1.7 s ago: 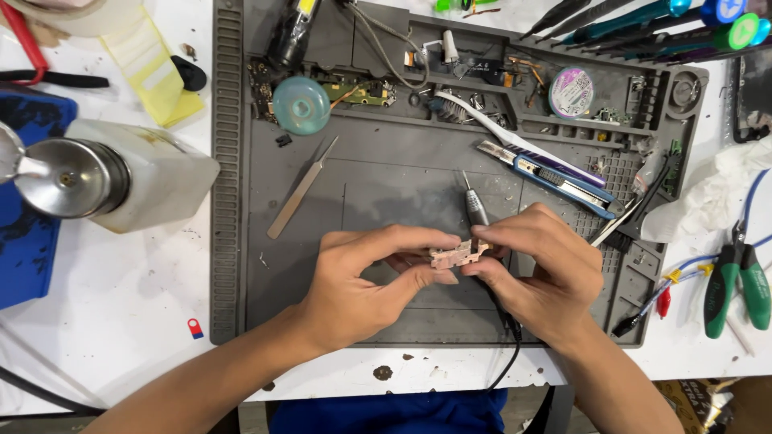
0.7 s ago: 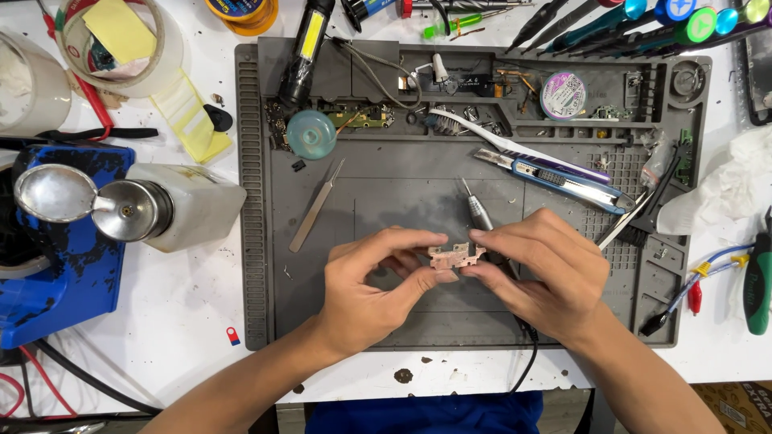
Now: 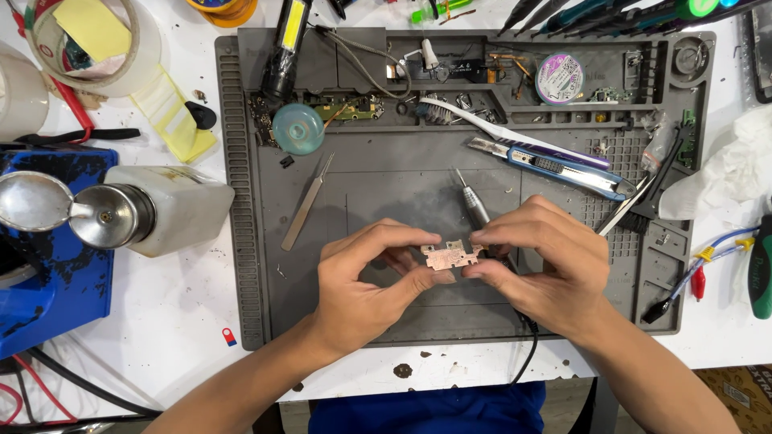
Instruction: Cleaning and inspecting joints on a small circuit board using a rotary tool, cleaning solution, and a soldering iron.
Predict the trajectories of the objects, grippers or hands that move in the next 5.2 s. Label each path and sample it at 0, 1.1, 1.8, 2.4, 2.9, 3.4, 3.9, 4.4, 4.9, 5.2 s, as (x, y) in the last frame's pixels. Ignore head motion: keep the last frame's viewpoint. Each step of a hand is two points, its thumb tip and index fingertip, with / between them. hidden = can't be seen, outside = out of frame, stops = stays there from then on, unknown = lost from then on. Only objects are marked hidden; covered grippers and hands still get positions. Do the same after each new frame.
left hand: (448, 266)/(439, 240) (432, 249)/(438, 258) (437, 256)/(436, 267) (430, 252)/(438, 269) (449, 259)/(443, 263) (440, 255)/(439, 269) (440, 257)/(439, 270) (434, 252)/(439, 273) (431, 260)/(434, 278) (421, 270)/(442, 286)
right hand: (462, 255)/(470, 236) (474, 232)/(470, 239) (472, 243)/(466, 259) (457, 253)/(459, 251) (465, 252)/(461, 261) (467, 244)/(468, 233) (471, 246)/(466, 238) (469, 250)/(467, 252) (466, 249)/(467, 241) (480, 278)/(470, 236)

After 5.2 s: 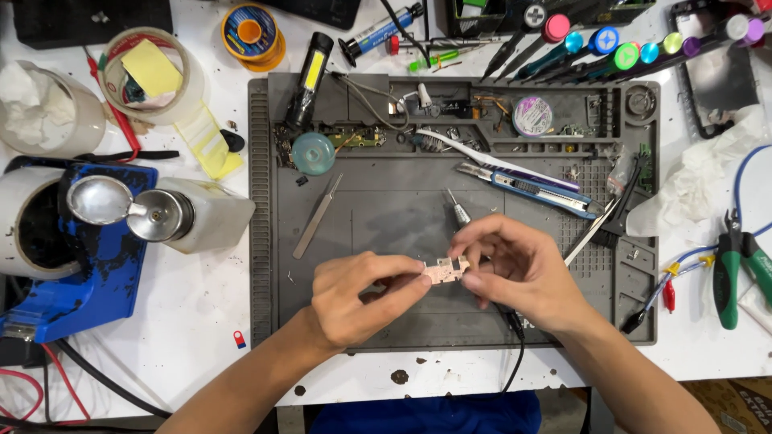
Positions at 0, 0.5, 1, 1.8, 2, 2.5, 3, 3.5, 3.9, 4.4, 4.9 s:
small copper-colored circuit board piece: (444, 271) (441, 266) (440, 260) (453, 242) (452, 255) (450, 271) (444, 279) (447, 274) stops
left hand: (415, 270)/(432, 283) (414, 261)/(432, 273) (420, 267)/(437, 276) (449, 269)/(438, 259) (452, 289)/(450, 273) (458, 299)/(458, 287) (459, 291)/(437, 267) (457, 293)/(423, 268) (453, 297)/(419, 273) stops
right hand: (466, 281)/(457, 245) (456, 276)/(456, 241) (452, 269)/(446, 234) (454, 255)/(455, 223) (461, 249)/(461, 219) (456, 255)/(455, 223) (451, 265)/(450, 227) (463, 282)/(454, 246) (456, 295)/(454, 258) stops

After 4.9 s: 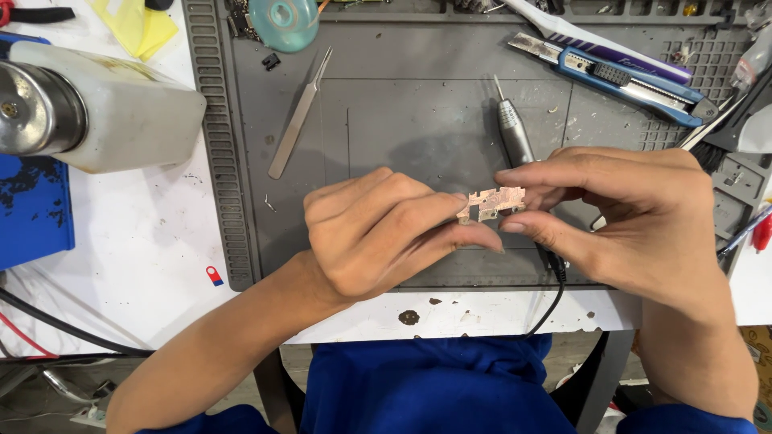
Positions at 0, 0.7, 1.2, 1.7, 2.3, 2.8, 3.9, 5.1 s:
small copper-colored circuit board piece: (492, 204) (449, 152) (456, 172) (441, 164) stops
clear syringe with blue end: hidden hidden outside outside (686, 386) (633, 298) outside outside
left hand: (504, 238)/(455, 202) (454, 164)/(443, 142) (462, 175)/(453, 179) (271, 120)/(225, 120) (536, 318)/(537, 272) (516, 296)/(493, 251) (545, 323)/(542, 260) (484, 405)/(520, 277)
right hand: (502, 227)/(507, 176) (490, 191)/(515, 135) outside outside (639, 408)/(688, 320) (665, 328)/(671, 257) outside outside

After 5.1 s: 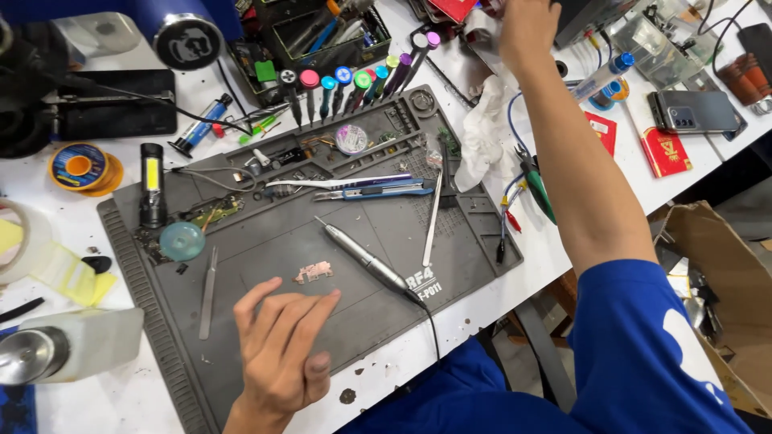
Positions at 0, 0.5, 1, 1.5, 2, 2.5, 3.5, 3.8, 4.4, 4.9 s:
small white dropper bottle with tethered cap: hidden outside (358, 240) (330, 266) (324, 258) (322, 245) (328, 260) (322, 259) (320, 258) (326, 260)
left hand: (320, 356)/(338, 296) (314, 322)/(318, 300) (281, 271)/(278, 262) (276, 272)/(274, 277) (260, 275)/(261, 279) (261, 265)/(255, 274) (270, 266)/(262, 274) stops
right hand: (517, 36)/(508, 16) outside/(508, 2) (366, 242)/(349, 202) (350, 273)/(347, 254) (347, 265)/(342, 245) (324, 252)/(326, 234) (322, 267)/(332, 249) (313, 266)/(322, 250) (310, 266)/(321, 248) (318, 266)/(326, 250)

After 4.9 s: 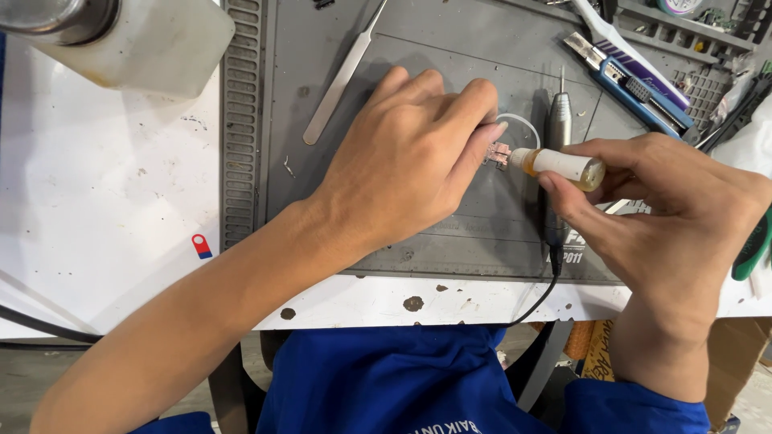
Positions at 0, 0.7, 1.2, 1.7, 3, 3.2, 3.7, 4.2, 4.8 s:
small white dropper bottle with tethered cap: (558, 166) (578, 165) (571, 159) (580, 158) (575, 158) (574, 161) (555, 158) (552, 166) (547, 160)
right hand: (538, 165)/(569, 154) (556, 166)/(591, 153) (550, 165)/(579, 148) (559, 164)/(585, 147) (553, 169)/(579, 144) (554, 164)/(577, 148) (538, 159)/(558, 148) (537, 165)/(558, 158) (528, 159)/(550, 154)

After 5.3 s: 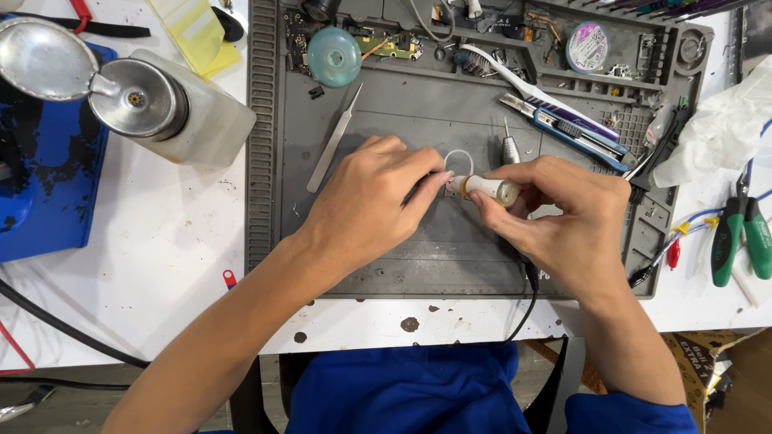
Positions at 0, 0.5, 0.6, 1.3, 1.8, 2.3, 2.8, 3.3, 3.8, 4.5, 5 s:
small white dropper bottle with tethered cap: (487, 189) (477, 194) (479, 192) (487, 188) (488, 190) (489, 186) (496, 193) (495, 195) (491, 200) (505, 195) (508, 198)
right hand: (473, 190)/(487, 186) (465, 195)/(479, 187) (466, 195)/(480, 188) (474, 192)/(489, 183) (472, 196)/(487, 186) (476, 189)/(491, 180) (484, 195)/(497, 188) (481, 198)/(495, 193) (479, 204)/(492, 193) (489, 193)/(505, 195) (491, 194)/(506, 196)

